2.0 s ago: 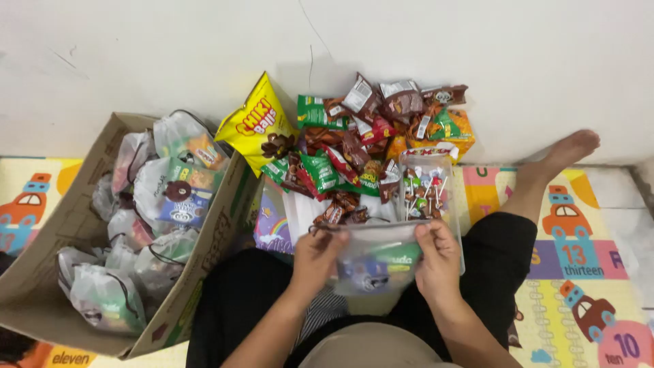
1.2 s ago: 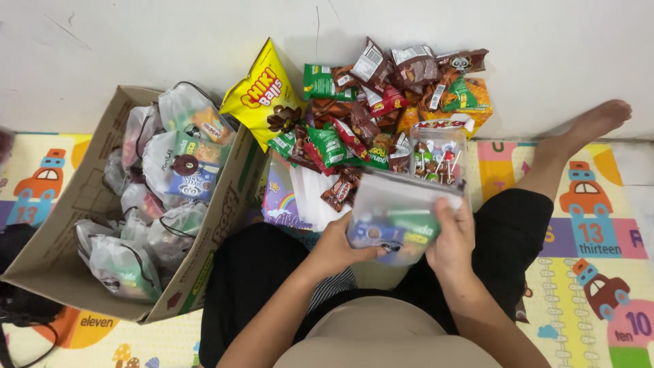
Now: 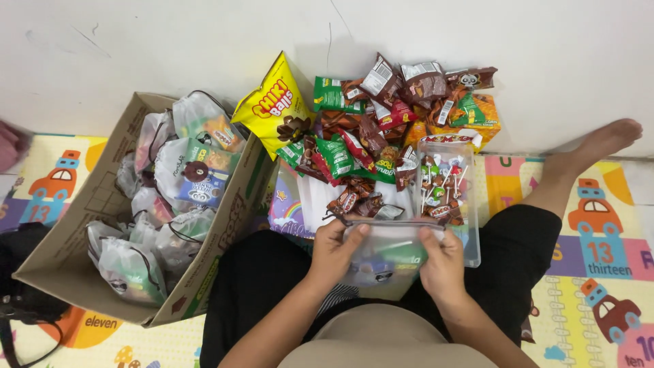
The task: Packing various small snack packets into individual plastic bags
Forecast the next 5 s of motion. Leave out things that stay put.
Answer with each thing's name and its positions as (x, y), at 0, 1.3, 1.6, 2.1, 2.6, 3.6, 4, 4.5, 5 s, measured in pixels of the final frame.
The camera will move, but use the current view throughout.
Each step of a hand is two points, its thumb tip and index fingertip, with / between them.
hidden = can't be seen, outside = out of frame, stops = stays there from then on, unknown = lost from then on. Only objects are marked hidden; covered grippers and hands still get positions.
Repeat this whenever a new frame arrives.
frosted drawstring bag filled with blue and green snacks: (386, 258) (387, 223) (378, 227) (368, 262) (374, 285) (104, 197) (149, 188) (147, 197) (147, 197)
brown snack packet with white barcode label: (380, 210) (380, 210) (380, 210) (380, 210) (380, 210) (380, 210) (380, 210) (380, 210) (369, 192)
left hand: (368, 229)/(372, 223) (306, 185)/(324, 184) (316, 191)/(335, 190) (379, 287)/(372, 228) (379, 306)/(383, 260) (122, 199)/(72, 207) (166, 197)/(154, 189) (342, 246)/(348, 229) (356, 242)/(357, 237)
right hand: (420, 224)/(417, 223) (486, 191)/(462, 189) (391, 222)/(400, 205) (373, 261)/(372, 247) (363, 269)/(376, 264) (412, 243)/(411, 226) (385, 258)/(380, 247) (372, 256)/(370, 248) (375, 234)/(370, 212)

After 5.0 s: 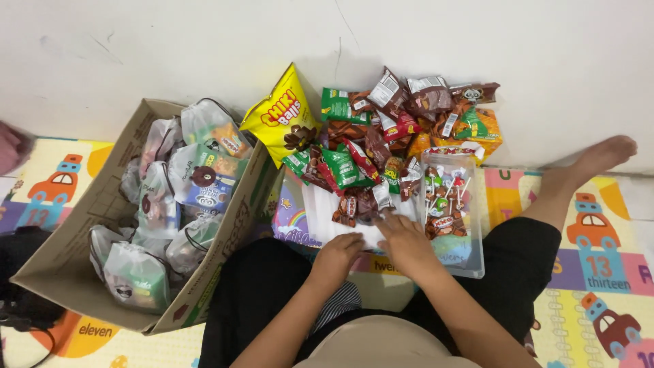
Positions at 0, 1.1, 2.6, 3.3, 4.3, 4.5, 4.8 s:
frosted drawstring bag with brown bear print: (358, 229) (395, 238) (383, 263) (380, 279) (369, 245) (368, 243) (367, 233)
left hand: (362, 251)/(363, 246) (367, 255)/(363, 217) (379, 258)/(381, 249) (381, 262)/(375, 267) (372, 275)/(379, 239) (371, 271)/(379, 237) (392, 285)/(408, 263)
right hand: (381, 243)/(375, 222) (433, 229)/(421, 222) (398, 265)/(386, 243) (387, 268)/(376, 249) (398, 265)/(391, 250) (385, 279)/(374, 260) (384, 284)/(379, 270)

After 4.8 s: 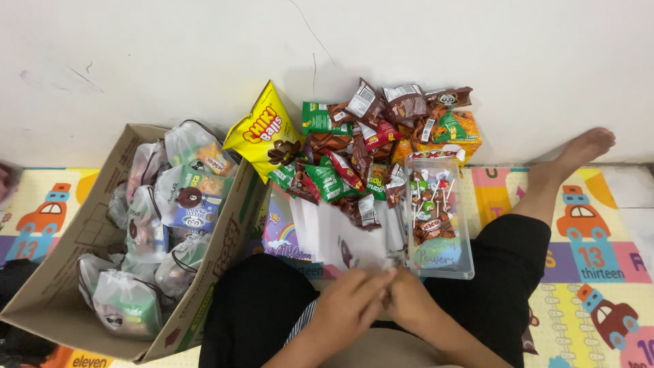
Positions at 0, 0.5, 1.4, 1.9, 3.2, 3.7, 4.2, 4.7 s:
frosted drawstring bag with brown bear print: (353, 243) (358, 266) (349, 257) (330, 269) (354, 306) (354, 298) (370, 284) (354, 267)
green Garuda snack packet: (326, 182) (326, 182) (326, 182) (326, 182) (364, 252) (400, 238) (423, 229) (426, 262)
left hand: (379, 293)/(392, 271) (322, 249)/(322, 252) (358, 278)/(346, 254) (309, 272)/(302, 272) (360, 258)/(353, 243) (345, 274)/(349, 242) (357, 279)/(360, 235) (355, 249)/(360, 246)
right hand: (374, 292)/(368, 279) (383, 287)/(373, 290) (356, 302)/(350, 287) (332, 233)/(330, 222) (373, 272)/(379, 230) (402, 246)/(409, 237) (428, 240)/(440, 218) (424, 279)/(444, 257)

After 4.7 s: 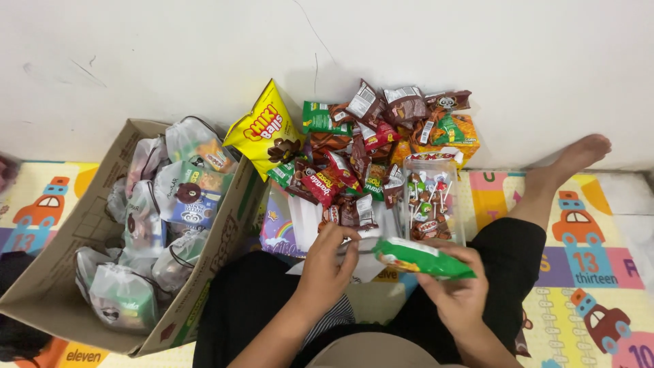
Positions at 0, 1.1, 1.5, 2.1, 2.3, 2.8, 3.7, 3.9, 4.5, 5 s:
frosted drawstring bag with brown bear print: (353, 262) (332, 267) (361, 276) (368, 263) (366, 264) (361, 255) (341, 256) (345, 271) (380, 239) (385, 243)
green Garuda snack packet: (423, 259) (385, 268) (388, 265) (410, 256) (408, 262) (393, 267) (344, 258) (353, 267) (374, 247) (374, 246)
left hand: (353, 244)/(359, 241) (347, 261)/(357, 259) (339, 251)/(357, 238) (373, 284)/(371, 266) (363, 267)/(368, 253) (373, 267)/(366, 262) (411, 282)/(410, 277) (420, 294)/(422, 292) (340, 236)/(354, 239) (339, 243)/(358, 245)
right hand: (421, 275)/(441, 253) (396, 280)/(393, 259) (396, 274)/(400, 253) (422, 261)/(422, 233) (418, 267)/(418, 237) (391, 278)/(395, 258) (403, 276)/(396, 272) (406, 276)/(401, 265) (438, 248)/(409, 231) (407, 252)/(405, 236)

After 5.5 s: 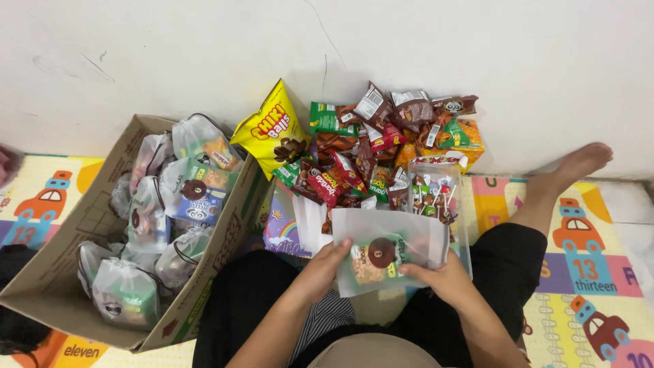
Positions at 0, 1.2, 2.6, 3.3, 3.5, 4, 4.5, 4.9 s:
frosted drawstring bag with brown bear print: (388, 250) (377, 257) (363, 249) (326, 240) (301, 226) (303, 216) stops
green Garuda snack packet: (377, 259) (363, 271) (345, 261) (313, 257) (301, 241) (296, 228) stops
brown chocolate snack packet with panda face: (399, 187) (399, 187) (399, 187) (401, 185) (414, 195) (424, 219) (395, 252) (390, 263)
left hand: (348, 240)/(359, 237) (359, 261)/(365, 249) (346, 261)/(348, 253) (313, 252)/(310, 234) (298, 239)/(293, 226) (298, 231)/(256, 220) (344, 246)/(343, 230) (374, 266)/(372, 257)
right hand: (401, 270)/(406, 251) (384, 274)/(388, 244) (398, 260)/(392, 258) (388, 182)/(398, 185) (403, 184)/(405, 188) (449, 220)/(446, 224) (422, 246)/(423, 251) (415, 253)/(414, 258)

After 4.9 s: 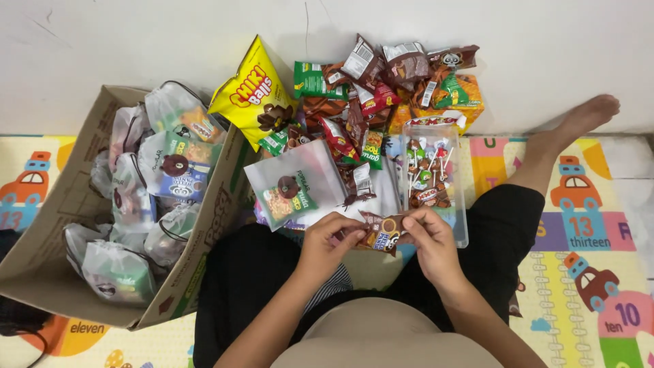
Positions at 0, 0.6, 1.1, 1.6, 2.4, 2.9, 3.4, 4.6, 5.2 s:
frosted drawstring bag with brown bear print: (295, 184) (295, 184) (295, 184) (295, 184) (290, 191) (300, 197) (305, 200) (312, 232) (369, 208)
green Garuda snack packet: (285, 197) (285, 197) (285, 197) (285, 197) (282, 203) (286, 210) (289, 213) (298, 246) (344, 218)
brown chocolate snack packet with panda face: (380, 232) (370, 224) (359, 236) (372, 236) (398, 227) (382, 211) (369, 195) (339, 208) (378, 195)
left hand: (364, 235)/(362, 226) (347, 224)/(346, 225) (362, 242)/(351, 236) (373, 247)/(361, 246) (324, 201)/(332, 193) (337, 201)/(326, 178) (332, 205)/(332, 185) (366, 231)/(374, 223) (339, 213)/(329, 187)
right hand: (407, 219)/(406, 225) (389, 239)/(390, 212) (364, 264)/(365, 230) (381, 242)/(382, 226) (403, 233)/(410, 217) (386, 224)/(399, 200) (371, 205)/(390, 184) (352, 217)/(348, 212) (392, 201)/(402, 193)

